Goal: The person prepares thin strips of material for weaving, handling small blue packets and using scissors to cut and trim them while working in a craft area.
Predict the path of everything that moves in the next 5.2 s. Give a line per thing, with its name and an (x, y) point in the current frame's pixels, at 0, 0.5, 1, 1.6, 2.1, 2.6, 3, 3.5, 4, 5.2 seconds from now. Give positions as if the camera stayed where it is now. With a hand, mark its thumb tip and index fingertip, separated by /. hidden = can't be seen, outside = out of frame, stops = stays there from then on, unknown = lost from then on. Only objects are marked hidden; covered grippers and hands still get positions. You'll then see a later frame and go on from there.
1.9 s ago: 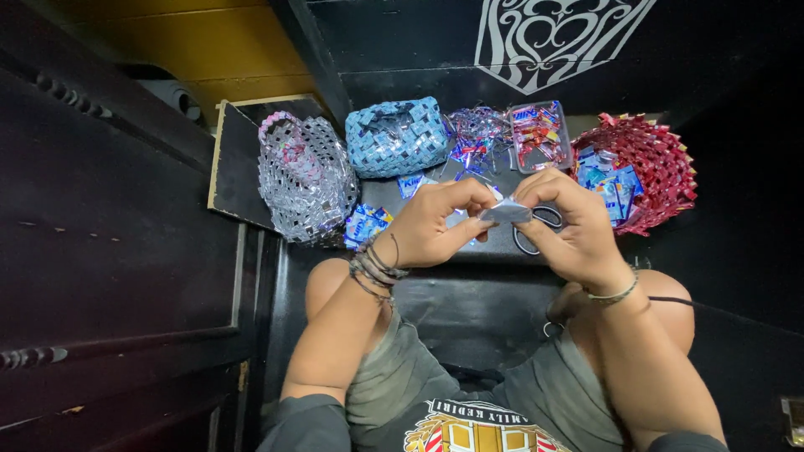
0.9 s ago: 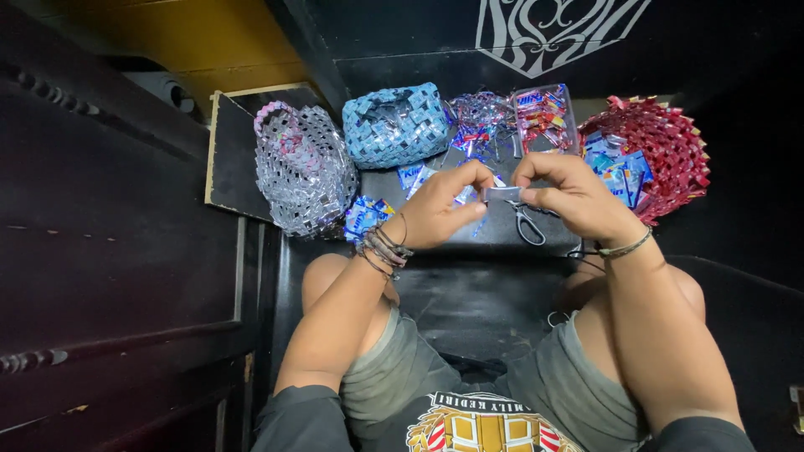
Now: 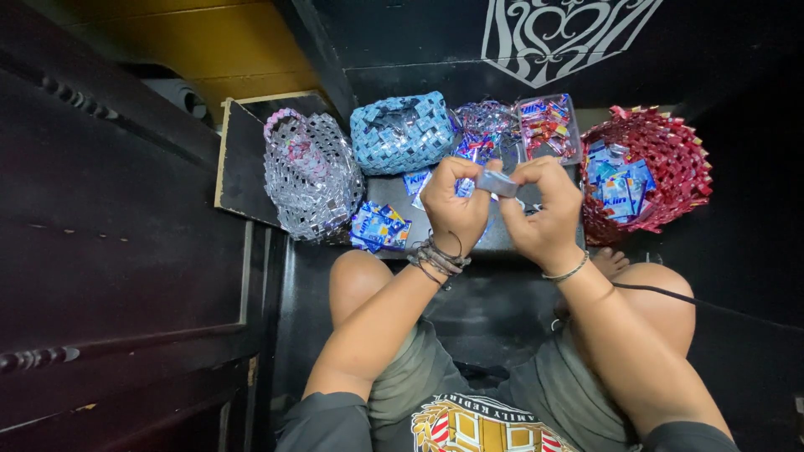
silver folded wrapper strip: (498, 183) (507, 185) (509, 185) (523, 178) (527, 202) (521, 210) (515, 217) (527, 203) (514, 198) (507, 166)
left hand: (490, 163)/(477, 178) (504, 165)/(495, 173) (495, 170)/(501, 171) (509, 172)/(515, 171) (509, 193)/(518, 190) (507, 211)/(501, 210) (489, 229)/(491, 221) (513, 213)/(523, 193) (495, 196)/(501, 197) (497, 173)/(496, 170)
right hand: (505, 181)/(512, 187) (514, 175)/(519, 183) (513, 173)/(520, 183) (528, 176)/(542, 182) (533, 203)/(545, 204) (532, 205)/(542, 210) (527, 219)/(542, 224) (538, 210)/(546, 210) (530, 208)/(535, 199) (509, 171)/(512, 171)

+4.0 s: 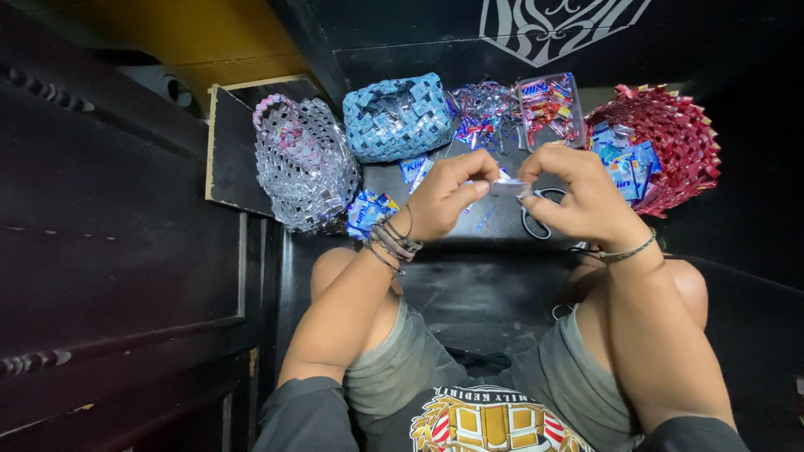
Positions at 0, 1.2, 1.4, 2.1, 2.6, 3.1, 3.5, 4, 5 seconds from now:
silver folded wrapper strip: (507, 188) (501, 155) (502, 154) (498, 155) (498, 144) (499, 145) (507, 156) (501, 161) (497, 154)
left hand: (487, 186)/(494, 187) (490, 162)/(489, 159) (490, 162)/(491, 159) (484, 161)/(483, 158) (495, 158)/(488, 147) (488, 156)/(489, 122) (499, 159)/(504, 153) (492, 161)/(495, 164) (488, 158)/(490, 154)
right hand: (524, 198)/(529, 188) (503, 160)/(506, 159) (510, 156)/(509, 161) (514, 155)/(510, 138) (495, 166)/(507, 141) (510, 160)/(517, 140) (513, 158)/(515, 145) (507, 167)/(507, 162) (506, 155)/(509, 152)

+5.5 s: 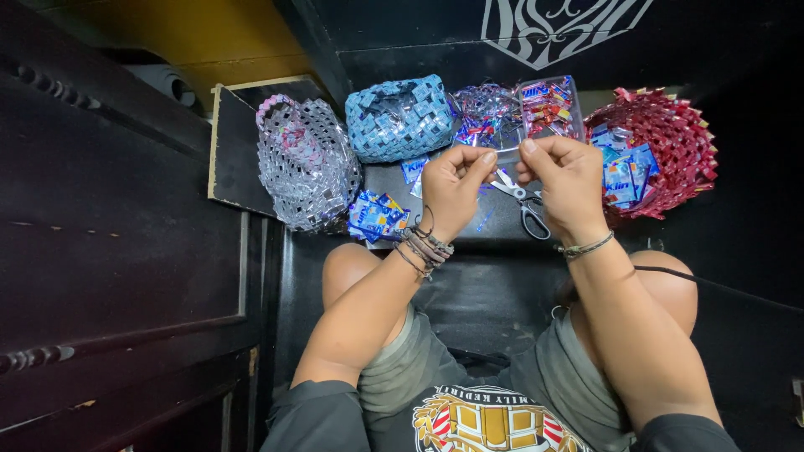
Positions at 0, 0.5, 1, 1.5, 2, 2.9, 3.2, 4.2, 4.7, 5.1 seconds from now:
silver folded wrapper strip: (507, 152) (500, 156) (507, 160) (499, 157) (501, 157) (500, 146) (500, 148) (512, 146) (484, 177) (426, 163)
left hand: (490, 156)/(493, 153) (483, 156)/(484, 157) (491, 159)/(497, 149) (501, 157)/(498, 158) (484, 146)/(494, 162) (491, 151)/(487, 165) (481, 144)/(489, 156) (404, 143)/(419, 143) (339, 179)/(357, 176) (342, 161)/(357, 158)
right hand: (528, 140)/(523, 149) (510, 159)/(512, 153) (527, 151)/(519, 148) (508, 161)/(513, 148) (515, 153)/(510, 157) (506, 149)/(503, 157) (518, 141)/(506, 153) (524, 142)/(524, 147) (499, 174)/(496, 180) (442, 155)/(442, 159)

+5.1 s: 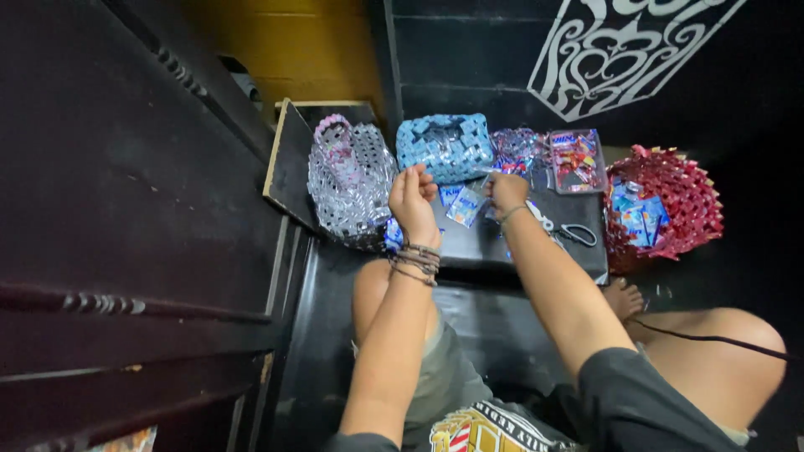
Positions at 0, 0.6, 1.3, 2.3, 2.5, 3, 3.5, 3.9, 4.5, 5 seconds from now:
silver folded wrapper strip: (480, 180) (498, 166) (498, 166) hidden hidden hidden hidden hidden hidden hidden
small blue packet: (509, 199) (509, 199) (511, 184) (533, 149) (516, 141) (539, 137) (530, 156) (527, 164) (545, 158) (546, 157)
left hand: (409, 169)/(423, 168) (409, 145)/(424, 144) (431, 144)/(447, 147) (511, 154)/(515, 148) (494, 149)/(495, 143) (517, 154)/(513, 142) (528, 162)/(523, 180) (534, 163)/(533, 178) (532, 166)/(538, 173) (544, 178)/(542, 170)
right hand: (493, 173)/(492, 178) (525, 176)/(521, 181) (503, 196)/(505, 194) (549, 162)/(549, 149) (551, 161)/(551, 133) (526, 152)/(537, 164) (529, 176)/(546, 185) (541, 163)/(552, 197) (560, 153)/(550, 182) (561, 151)/(550, 176)

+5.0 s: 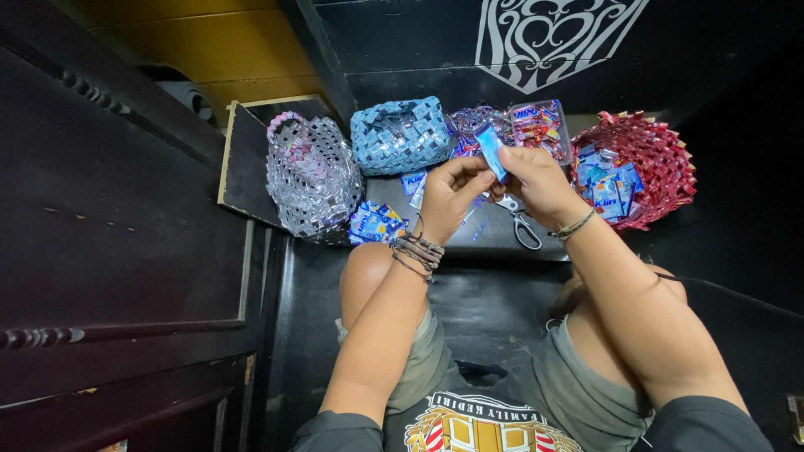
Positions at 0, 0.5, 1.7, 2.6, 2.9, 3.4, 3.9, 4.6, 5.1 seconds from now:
small blue packet: (492, 153) (483, 157) (472, 169) (486, 175) (498, 165) (493, 168) (494, 159) (463, 164) (467, 171)
left hand: (490, 174)/(489, 166) (487, 176)/(485, 176) (468, 164)/(475, 168) (478, 172)/(481, 169) (485, 178)/(488, 182) (490, 167)/(496, 177) (486, 170)/(496, 172) (465, 165)/(475, 152) (474, 163)/(485, 157)
right hand: (502, 145)/(496, 171) (495, 150)/(491, 181) (488, 178)/(482, 154) (496, 196)/(494, 196) (498, 183)/(497, 185) (518, 164)/(499, 171) (495, 180)/(498, 175) (526, 221)/(532, 202) (531, 221)/(530, 202)

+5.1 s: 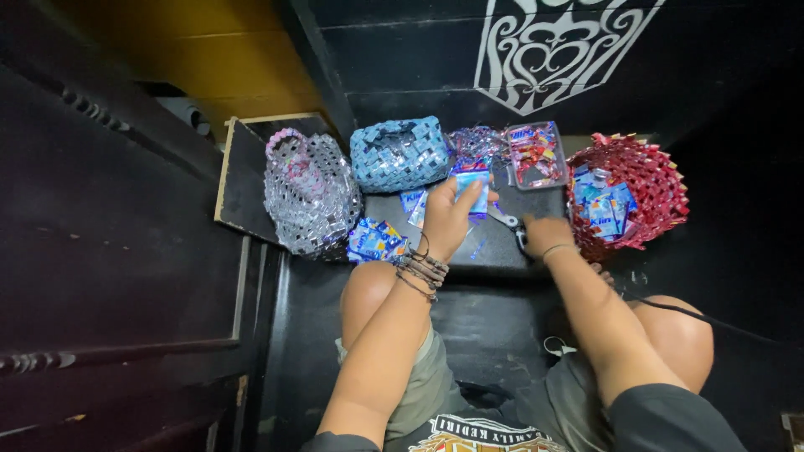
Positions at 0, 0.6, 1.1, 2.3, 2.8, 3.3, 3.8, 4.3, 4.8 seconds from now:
small blue packet: (471, 192) (479, 194) (483, 207) (482, 202) (475, 189) (487, 183) (506, 188) (508, 192) (481, 196)
black-handled scissors: (516, 226) (581, 214) (574, 230) (523, 217) (510, 226) (522, 237) stops
left hand: (478, 185)/(489, 179) (488, 191)/(496, 202) (490, 209)/(491, 220) (491, 198)/(496, 207) (482, 195)/(488, 185) (507, 208)/(494, 171) (514, 216)/(521, 185) (510, 215)/(520, 203) (487, 185)/(501, 172)
right hand: (531, 239)/(529, 220) (557, 222)/(546, 190) (553, 255)/(532, 216) (517, 232)/(522, 206) (513, 246)/(522, 219) (512, 185)/(506, 168) (516, 195)/(513, 194) (517, 202)/(513, 211) (508, 214)/(495, 209)

